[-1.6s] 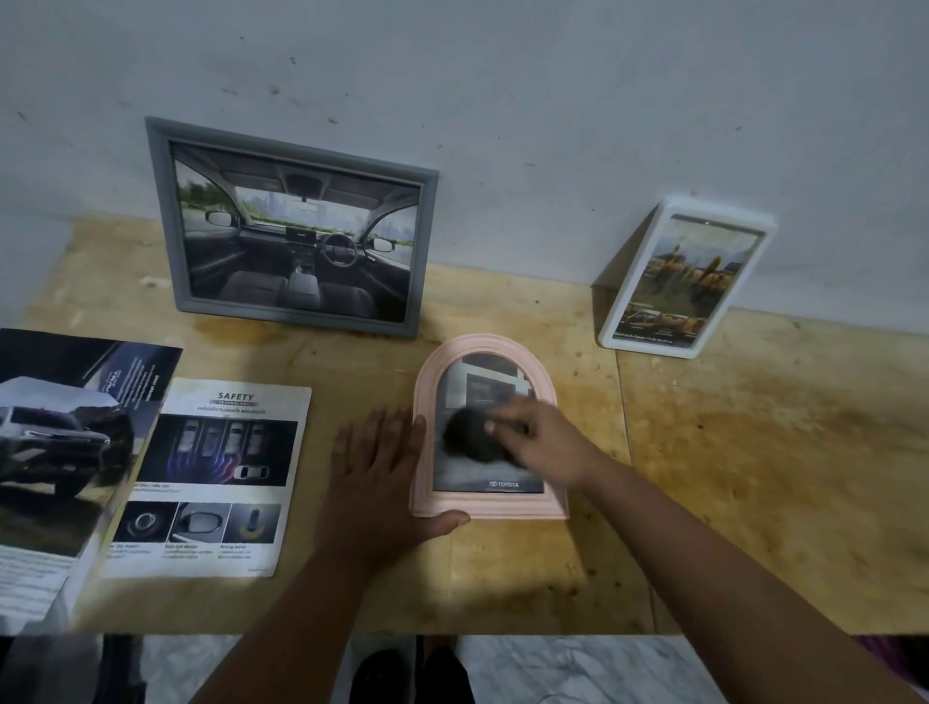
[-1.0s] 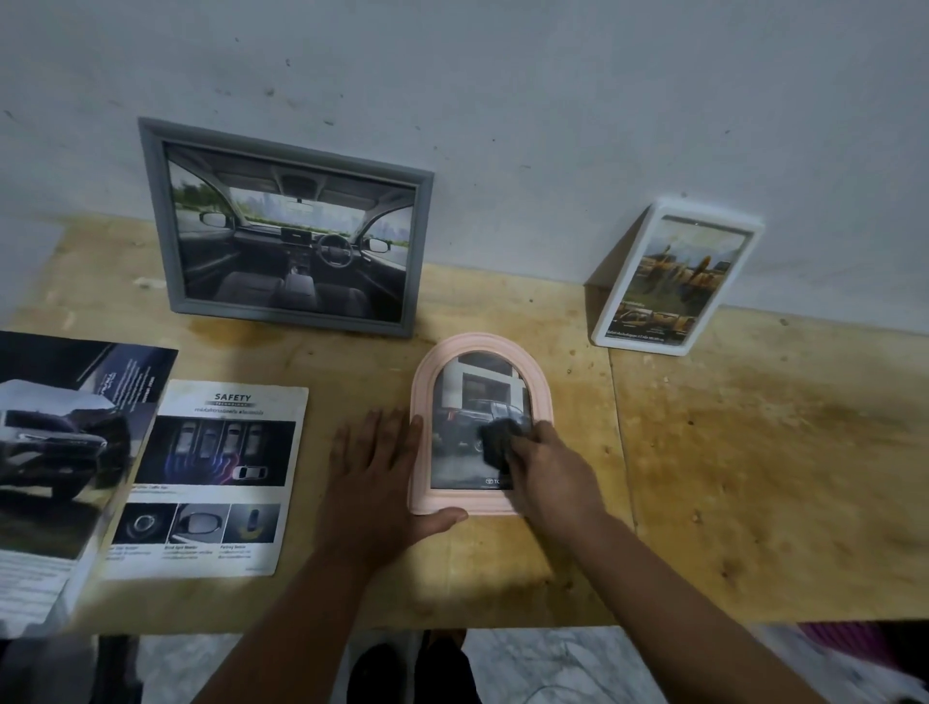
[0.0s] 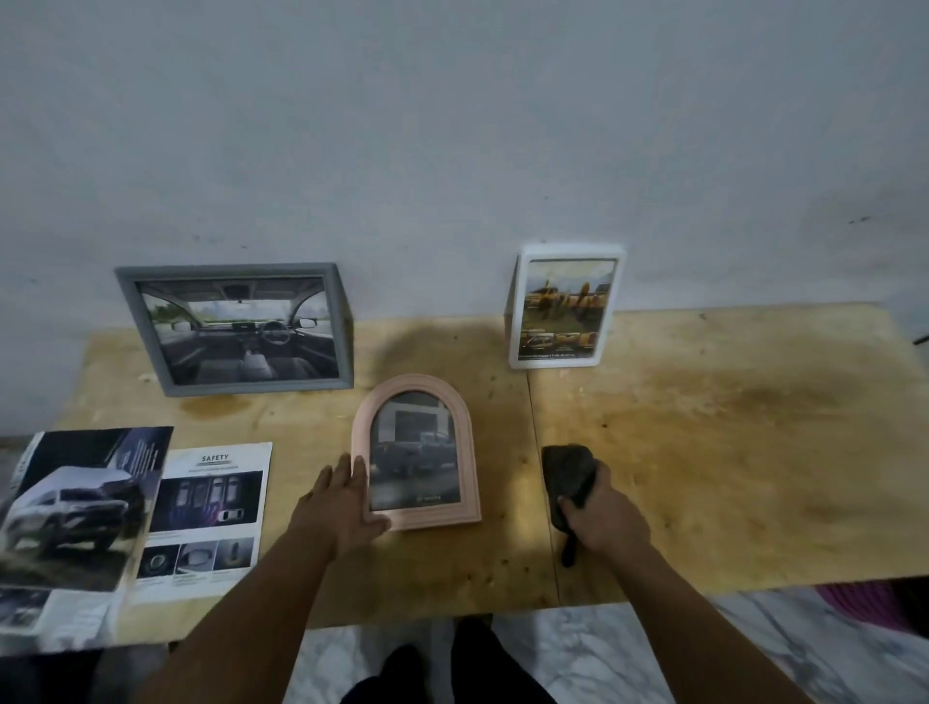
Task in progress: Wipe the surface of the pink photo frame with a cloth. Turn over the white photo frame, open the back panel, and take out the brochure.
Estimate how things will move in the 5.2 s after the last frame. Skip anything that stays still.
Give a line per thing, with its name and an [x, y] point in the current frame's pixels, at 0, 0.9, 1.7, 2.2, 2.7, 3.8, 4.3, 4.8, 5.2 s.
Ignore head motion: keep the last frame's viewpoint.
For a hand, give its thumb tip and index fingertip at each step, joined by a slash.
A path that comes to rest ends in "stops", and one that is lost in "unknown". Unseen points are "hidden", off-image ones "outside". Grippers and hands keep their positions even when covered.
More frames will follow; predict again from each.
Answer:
pink arched photo frame: [415, 453] [425, 358] [423, 315] stops
white photo frame: [565, 306] [565, 306] [565, 306] [565, 303] [542, 391] [404, 493] stops
Double Cab truck brochure: [565, 306] [565, 306] [565, 306] [565, 303] [545, 391] hidden hidden hidden hidden
left hand: [391, 518]/[359, 453] [390, 389]/[383, 377] [447, 365]/[436, 340] [564, 319]/[518, 290] [526, 382]/[525, 383] [405, 560]/[394, 494] [361, 557]/[319, 478] stops
right hand: [558, 503]/[593, 472] [463, 376]/[468, 354] [509, 360]/[518, 336] [600, 279]/[603, 277] [593, 336]/[562, 364] [451, 486]/[460, 449] [428, 497]/[457, 438] [431, 490]/[464, 431] [443, 479]/[458, 447]

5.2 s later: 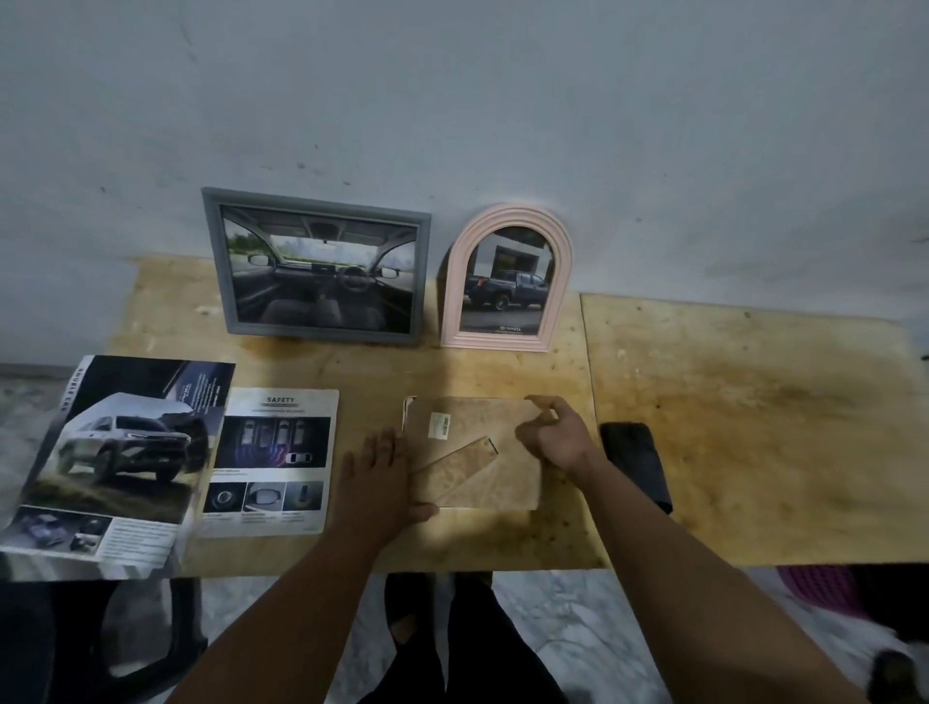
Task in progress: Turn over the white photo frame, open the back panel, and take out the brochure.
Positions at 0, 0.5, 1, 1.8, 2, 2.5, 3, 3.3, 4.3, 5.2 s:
brown frame back panel: [473, 451] [462, 437] [216, 426] [114, 469] stops
white Safety car brochure: [270, 460] [270, 460] [270, 460] [270, 460] [276, 465] [371, 412] [456, 426] [463, 443] [330, 438] [311, 454]
Double Cab truck brochure: hidden [467, 479] [467, 479] [467, 479] [467, 479] [467, 479] [467, 479] [467, 479] [467, 479] [466, 457]
left hand: [437, 504]/[397, 428] [384, 457]/[391, 433] [122, 495]/[127, 475] [177, 525]/[135, 511] [184, 528]/[141, 513] [319, 443]/[309, 432] [390, 440]/[385, 420] [399, 449]/[402, 431] [279, 486]/[285, 487] [417, 481]/[406, 452]
right hand: [523, 439]/[534, 411] [527, 415]/[521, 394] [301, 387]/[274, 376] [273, 441]/[282, 384] [291, 442]/[298, 396] [394, 411]/[412, 400] [479, 433]/[507, 424] [520, 446]/[518, 448] [379, 405]/[376, 370] [489, 467]/[529, 428]

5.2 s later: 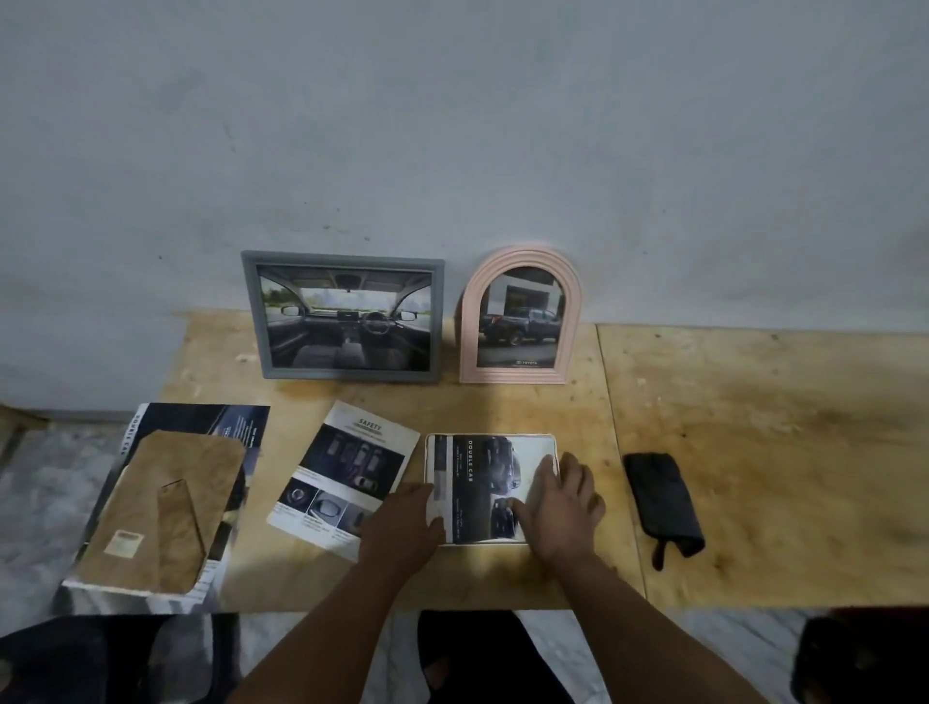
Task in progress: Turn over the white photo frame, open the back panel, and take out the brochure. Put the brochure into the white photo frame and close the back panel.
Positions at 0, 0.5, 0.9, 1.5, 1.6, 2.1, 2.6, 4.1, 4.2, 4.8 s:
white Safety car brochure: [345, 479] [345, 479] [345, 479] [345, 479] [345, 479] [345, 479] [345, 479] [489, 487] [490, 488] [454, 457]
Double Cab truck brochure: [491, 489] [490, 488] [489, 488] [439, 431] [373, 424] [169, 491] [182, 488] [192, 484] [192, 484] [177, 489]
left hand: [440, 514]/[430, 485] [444, 520]/[434, 489] [445, 517]/[434, 488] [377, 447]/[380, 439] [315, 456]/[322, 448] [145, 550]/[110, 546] [137, 539]/[130, 551] [437, 501]/[425, 479] [441, 506]/[426, 481] [160, 537]/[155, 527]
right hand: [512, 499]/[551, 458] [500, 499]/[555, 447] [514, 497]/[537, 461] [475, 413]/[480, 375] [428, 417]/[428, 380] [240, 451]/[234, 435] [274, 443]/[279, 418] [514, 505]/[552, 465] [512, 505]/[548, 473] [254, 464]/[250, 442]

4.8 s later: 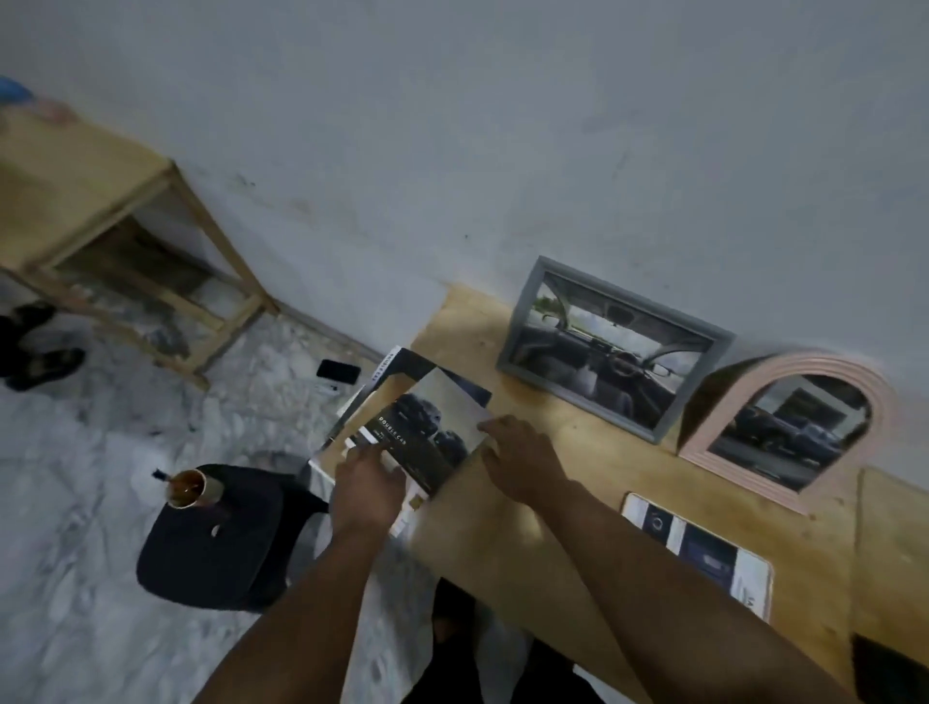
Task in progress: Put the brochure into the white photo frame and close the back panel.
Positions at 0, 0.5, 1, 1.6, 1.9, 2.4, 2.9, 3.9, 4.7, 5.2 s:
white photo frame: [697, 563] [697, 563] [697, 563] [697, 563] [697, 563] [697, 563] [697, 563] [697, 563] [696, 581] [696, 583]
brown frame back panel: [366, 418] [386, 442] [380, 443] [367, 426] [367, 414] [392, 383] [677, 546] [690, 582] stops
Double Cab truck brochure: [418, 435] [463, 450] stops
left hand: [397, 470]/[392, 457] [358, 470]/[337, 447] [368, 459]/[330, 447] [322, 443]/[315, 439] [295, 419]/[288, 422] [331, 369]/[324, 363] [626, 503]/[624, 505] [635, 562]/[634, 505] [635, 610]/[629, 520] [621, 591]/[613, 532]
right hand: [485, 447]/[481, 423] [482, 448]/[490, 439] [419, 411]/[427, 392] [407, 378]/[399, 364] [408, 373]/[406, 363] [460, 366]/[458, 339] [752, 572]/[761, 549] [745, 604]/[777, 580] [734, 652]/[760, 594] [745, 670]/[760, 627]

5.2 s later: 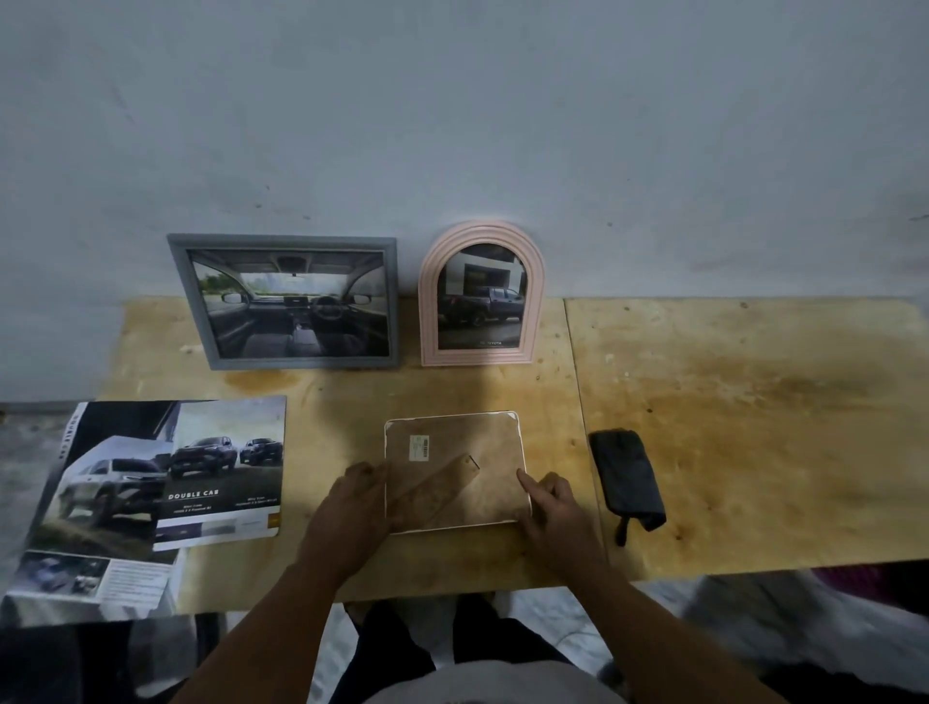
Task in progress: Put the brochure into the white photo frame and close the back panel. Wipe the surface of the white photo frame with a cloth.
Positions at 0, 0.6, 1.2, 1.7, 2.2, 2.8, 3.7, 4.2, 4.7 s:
black cloth: [627, 479] [627, 479] [622, 479] [617, 473] [601, 452] [561, 432] [473, 475] [464, 461] [478, 428]
white photo frame: [456, 470] [458, 476] [492, 410] [494, 464] [494, 472] [493, 459] stops
left hand: [401, 515]/[383, 466] [426, 526]/[411, 474] [447, 430]/[448, 429] [433, 475]/[442, 474] [480, 545]/[431, 473] [497, 533]/[441, 464] [482, 522]/[437, 458] [487, 518]/[438, 453] [489, 522]/[438, 447]
right hand: [517, 513]/[520, 472] [519, 493]/[533, 462] [640, 425]/[629, 423] [628, 478]/[630, 479] [610, 461]/[597, 442] [570, 416]/[545, 421] [480, 506]/[469, 473] [479, 493]/[466, 451] [494, 450]/[482, 416]

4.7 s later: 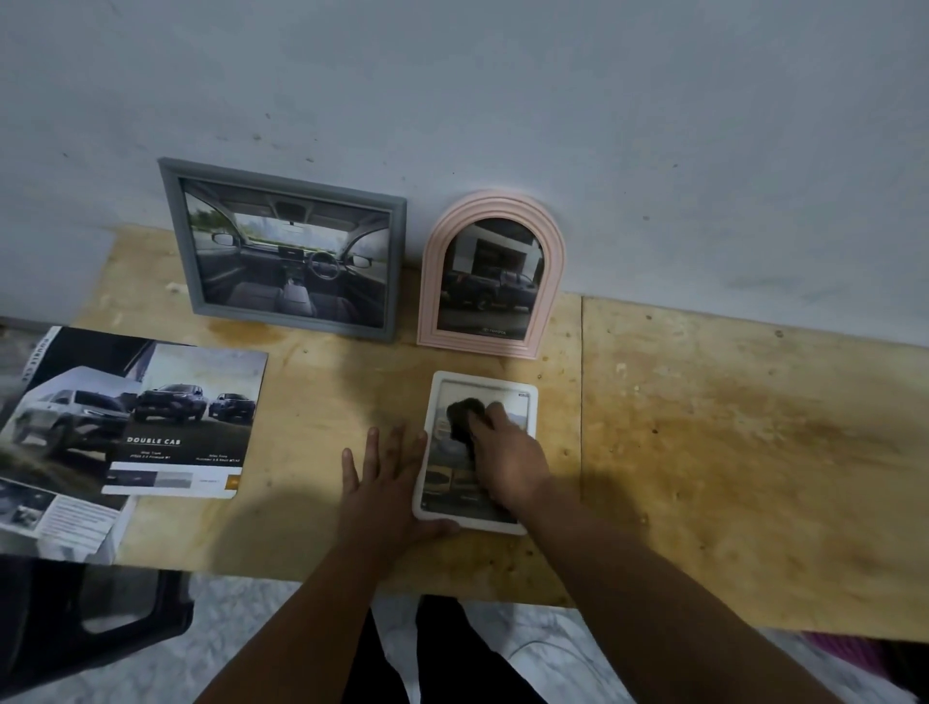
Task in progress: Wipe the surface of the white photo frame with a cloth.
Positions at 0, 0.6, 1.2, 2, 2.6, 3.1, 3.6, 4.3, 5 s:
black cloth: [466, 420] [485, 449] [495, 492] [510, 423] [494, 461] [462, 467] [462, 461] [444, 465] [447, 443]
right hand: [478, 446]/[471, 407] [497, 472]/[492, 448] [486, 520]/[487, 496] [524, 433]/[518, 407] [506, 474]/[500, 444] [472, 512]/[457, 479] [471, 489]/[473, 460] [448, 481]/[440, 454] [454, 463]/[451, 439]

